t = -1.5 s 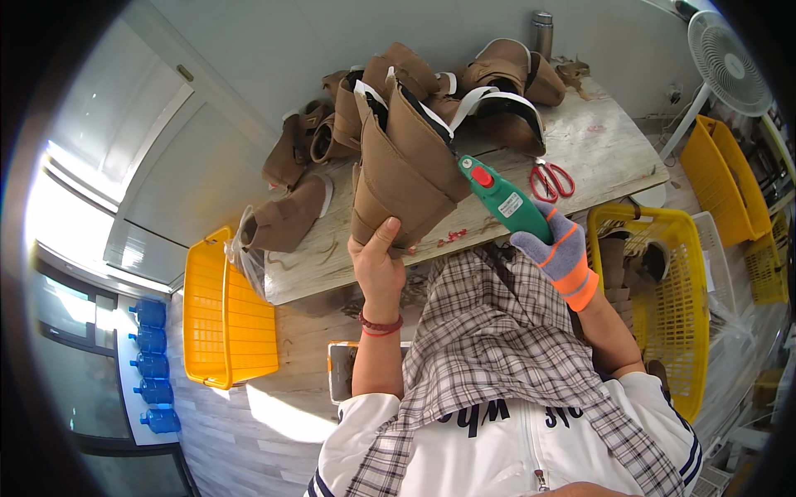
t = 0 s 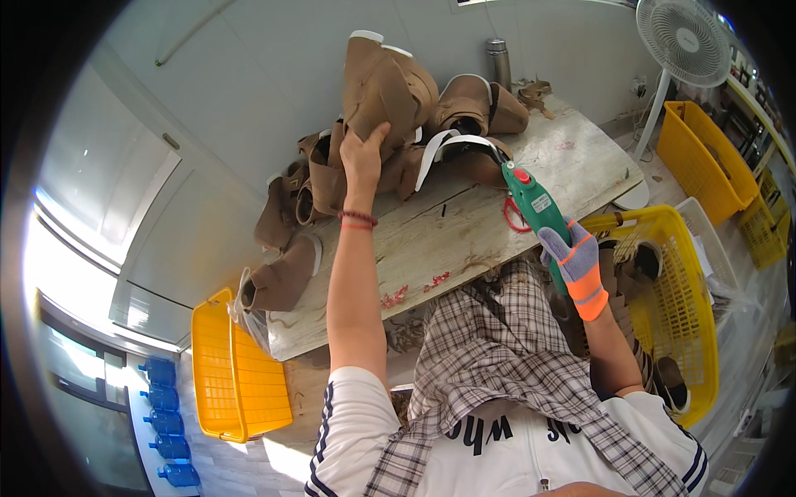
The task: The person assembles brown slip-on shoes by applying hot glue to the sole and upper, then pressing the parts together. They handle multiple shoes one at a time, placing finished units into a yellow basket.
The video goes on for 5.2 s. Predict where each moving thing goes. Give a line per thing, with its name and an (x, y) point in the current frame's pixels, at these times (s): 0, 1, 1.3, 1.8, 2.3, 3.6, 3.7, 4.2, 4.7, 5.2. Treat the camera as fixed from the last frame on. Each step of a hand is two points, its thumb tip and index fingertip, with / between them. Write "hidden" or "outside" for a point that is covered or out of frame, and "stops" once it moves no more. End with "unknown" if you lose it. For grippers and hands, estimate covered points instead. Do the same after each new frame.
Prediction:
green electric trimmer: (536, 205) (504, 208) (477, 210) (472, 224) (479, 204) (556, 176) (559, 174) (549, 173) stops
brown shoe upper with white toe: (373, 89) (348, 132) (360, 156) (384, 172) (396, 169) (363, 146) (366, 142) (376, 59) (380, 118) (374, 150)
brown shoe upper with white toe: (410, 84) hidden hidden (356, 171) stops
left hand: (388, 126)/(379, 125) (341, 136)/(334, 135) (352, 190)/(339, 172) (387, 212)/(376, 193) (421, 228)/(414, 225) (297, 184)/(309, 165) (301, 180)/(313, 162) (324, 90)/(333, 83) (350, 123)/(343, 115) (357, 208)/(355, 201)
right hand: (541, 228)/(542, 225) (510, 237)/(519, 222) (484, 243)/(497, 216) (484, 254)/(495, 223) (486, 239)/(497, 217) (552, 187)/(565, 189) (551, 185)/(565, 186) (596, 202)/(604, 189) (645, 391)/(666, 380) (664, 412)/(671, 404)

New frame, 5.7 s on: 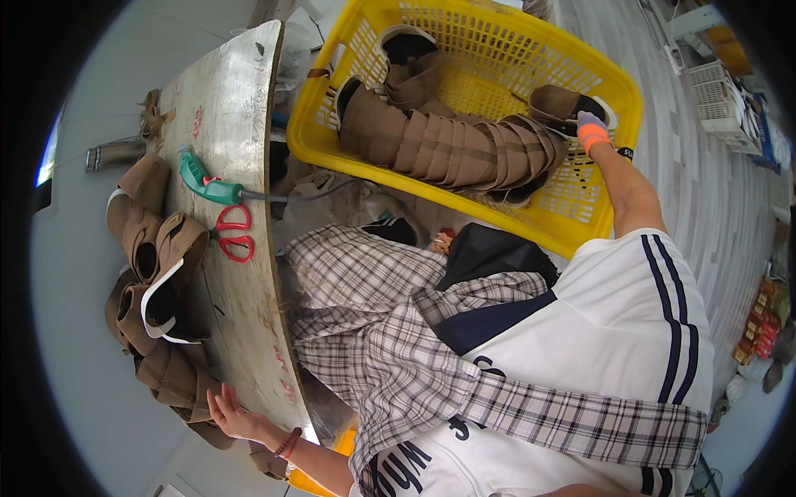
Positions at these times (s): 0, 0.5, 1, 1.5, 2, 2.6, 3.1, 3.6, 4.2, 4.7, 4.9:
green electric trimmer: (206, 183) (206, 183) (206, 183) (206, 183) (206, 183) (206, 183) (206, 183) (206, 183) (232, 113) (238, 321) (256, 375)
brown shoe upper with white toe: (563, 108) (563, 109) (566, 113) (404, 53) (246, 366) (263, 342) (262, 353) (257, 368) (215, 443) (217, 451) (217, 455)
brown shoe upper with white toe: (557, 101) (557, 101) (560, 92) (368, 8) (187, 376) (244, 393) (238, 402) stops
left hand: (216, 399)/(210, 391) (237, 399)/(233, 390) (241, 399)/(237, 390) (275, 334)/(281, 314) (271, 422)/(257, 393) (298, 379)/(289, 387) (295, 378)/(289, 363) (296, 393)/(284, 375) (266, 446)/(246, 451) (245, 469)/(230, 466) (245, 474)/(231, 471)
right hand: (581, 128)/(580, 124) (582, 143)/(579, 128) (597, 91)/(600, 97) (495, 11)/(490, 6) (230, 280)/(219, 311) (254, 320)/(247, 319) (280, 343)/(267, 335) (264, 312)/(253, 311) (245, 130)/(244, 117) (276, 331)/(251, 303) (295, 389)/(258, 355)

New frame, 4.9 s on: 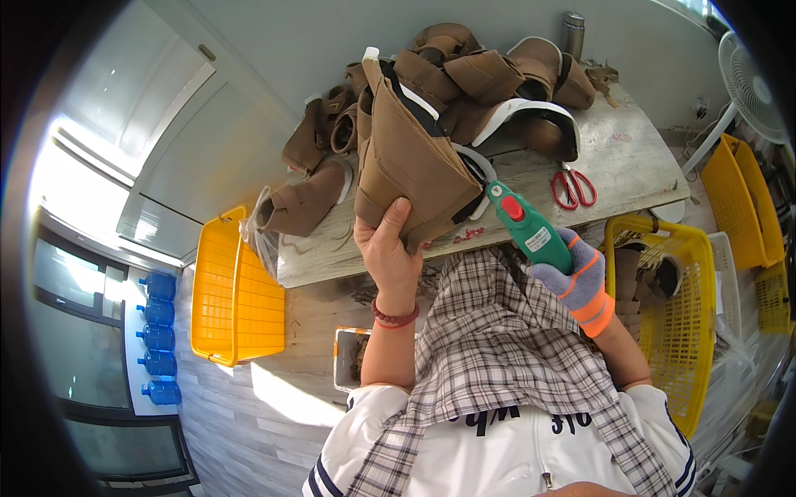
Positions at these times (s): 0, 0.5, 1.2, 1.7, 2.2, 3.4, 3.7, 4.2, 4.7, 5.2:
green electric trimmer: (530, 230) (528, 222) (530, 217) (537, 192) (564, 202) (548, 251) (546, 251) (551, 252) (547, 264) (548, 247)
brown shoe upper with white toe: (408, 162) (422, 156) (430, 157) (435, 157) (396, 162) (323, 150) stops
brown shoe upper with white toe: (475, 176) (475, 176) (475, 176) (475, 176) (475, 176) (428, 194) (464, 206) (496, 225) (465, 202) (469, 181)
left hand: (400, 200)/(385, 177) (432, 208)/(414, 184) (445, 212)/(428, 190) (476, 230)/(470, 224) (334, 180)/(355, 153) (363, 192)/(367, 193) (412, 221)/(421, 219) (448, 238)/(455, 229) (445, 248)/(436, 227) (460, 246)/(449, 228)
right hand: (530, 271)/(542, 231) (526, 263)/(538, 227) (529, 257)/(541, 221) (539, 231)/(544, 208) (563, 232)/(569, 217) (549, 275)/(560, 254) (545, 277)/(559, 257) (549, 281)/(562, 264) (545, 298)/(555, 270) (545, 283)/(555, 257)

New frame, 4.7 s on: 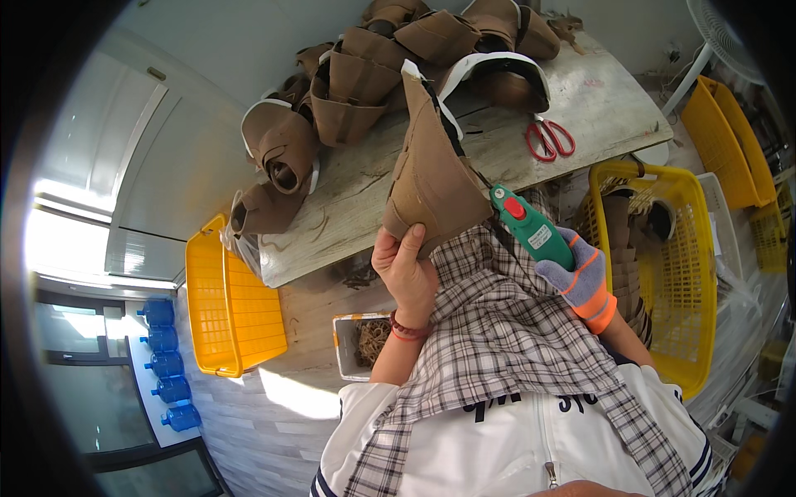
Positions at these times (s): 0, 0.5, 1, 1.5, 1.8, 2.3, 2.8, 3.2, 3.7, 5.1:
green electric trimmer: (531, 229) (530, 210) (534, 185) (544, 159) (570, 156) (544, 205) (522, 220) (514, 215) (539, 169) (591, 78)
brown shoe upper with white toe: (430, 174) (431, 151) (438, 148) (452, 154) (428, 177) (402, 194) (402, 193) (404, 187) (388, 175) outside
left hand: (416, 228)/(403, 206) (433, 222)/(418, 204) (450, 227)/(438, 213) (456, 245)/(449, 232) (369, 232)/(379, 193) (328, 213)/(337, 197) (334, 208)/(344, 195) (350, 211)/(357, 191) (369, 228)/(345, 191) (302, 124)/(288, 101)
right hand: (533, 265)/(541, 233) (532, 250)/(539, 219) (534, 227)/(538, 206) (546, 198)/(545, 190) (569, 184)/(570, 181) (546, 236)/(558, 198) (528, 253)/(541, 204) (519, 252)/(531, 199) (539, 206)/(549, 178) (674, 226)/(681, 220)

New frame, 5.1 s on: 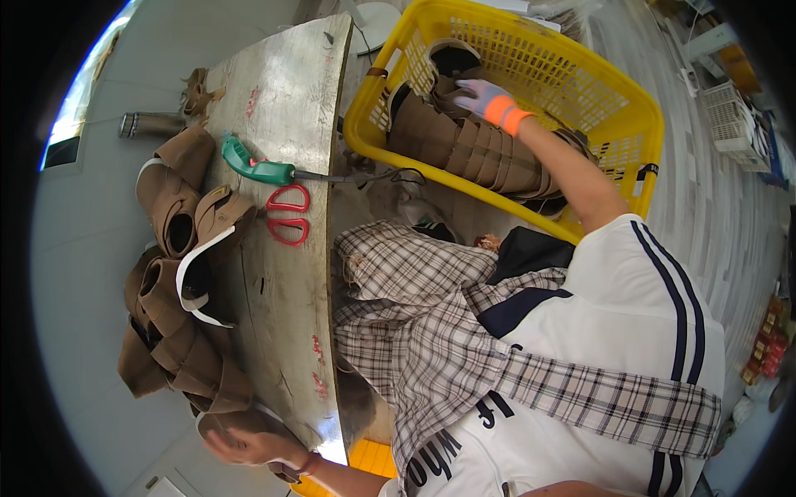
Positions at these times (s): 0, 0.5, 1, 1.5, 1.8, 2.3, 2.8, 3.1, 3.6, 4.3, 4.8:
green electric trimmer: (254, 165) (254, 165) (254, 165) (254, 165) (254, 165) (254, 165) (254, 165) (254, 165) (254, 165) (270, 150) (290, 147)
stack of brown shoe uppers: (453, 89) (453, 89) (453, 89) (454, 82) (458, 86) (471, 49) (259, 340) (300, 419) (281, 388) (306, 441) (312, 477)
nested pair of brown shoe uppers: (454, 61) (454, 61) (454, 61) (454, 57) (467, 57) (529, 16) (203, 481) (257, 457) (236, 439) (250, 464) (250, 464)
left hand: (226, 428)/(210, 430) (367, 359)/(361, 343) (367, 365)/(362, 352) (373, 373)/(369, 362) (376, 372)/(373, 360) (381, 350)/(374, 334) (373, 324)/(324, 327) (370, 403)/(350, 397) (330, 381)/(312, 373) (358, 440)/(346, 438) (360, 473)/(345, 474)
right hand: (451, 102)/(453, 84) (416, 147)/(411, 110) (457, 102)/(462, 87) (464, 117)/(471, 113) (473, 118)/(488, 116) (493, 74)/(506, 80) (328, 299)/(318, 256) (334, 402)/(321, 379) (279, 302)/(281, 296) (292, 161)/(281, 142) (302, 147)/(313, 145)

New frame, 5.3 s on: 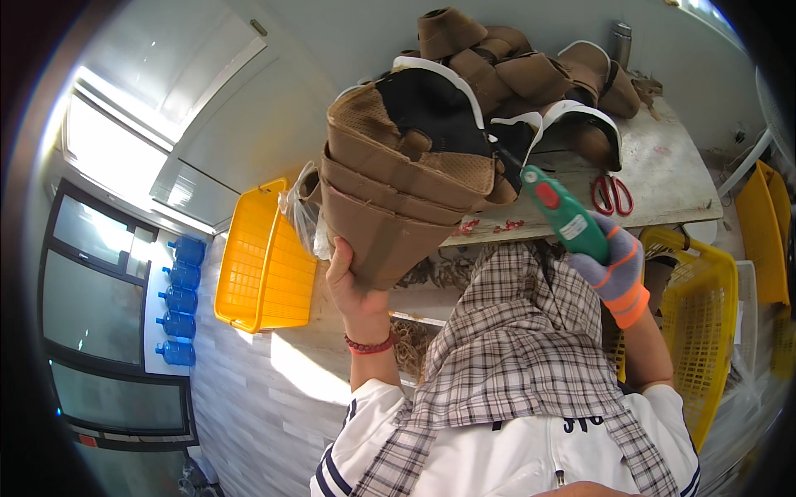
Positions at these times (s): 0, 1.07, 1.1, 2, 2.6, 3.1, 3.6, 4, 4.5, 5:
green electric trimmer: (563, 214) (551, 202) (552, 202) (560, 178) (581, 203) (544, 226) (573, 235) (576, 237) (553, 256) (558, 273)
stack of brown shoe uppers: (398, 180) (432, 178) (433, 177) (417, 156) (392, 164) (400, 165) (347, 108) (368, 88) (392, 188) (431, 218)
left hand: (331, 245)/(342, 216) (442, 251)/(424, 218) (447, 252)/(428, 220) (460, 261)/(462, 247) (318, 188)/(330, 170) (319, 188)/(333, 171) (341, 127)/(336, 119) (396, 103)/(381, 123) (427, 241)/(421, 232) (451, 275)/(446, 265)
right hand: (569, 260)/(581, 215) (547, 252)/(567, 204) (547, 250)/(567, 203) (560, 218)/(566, 202) (577, 236)/(595, 205) (543, 262)/(563, 214) (570, 270)/(584, 233) (582, 268)/(590, 241) (569, 276)/(572, 261) (563, 293)/(571, 277)

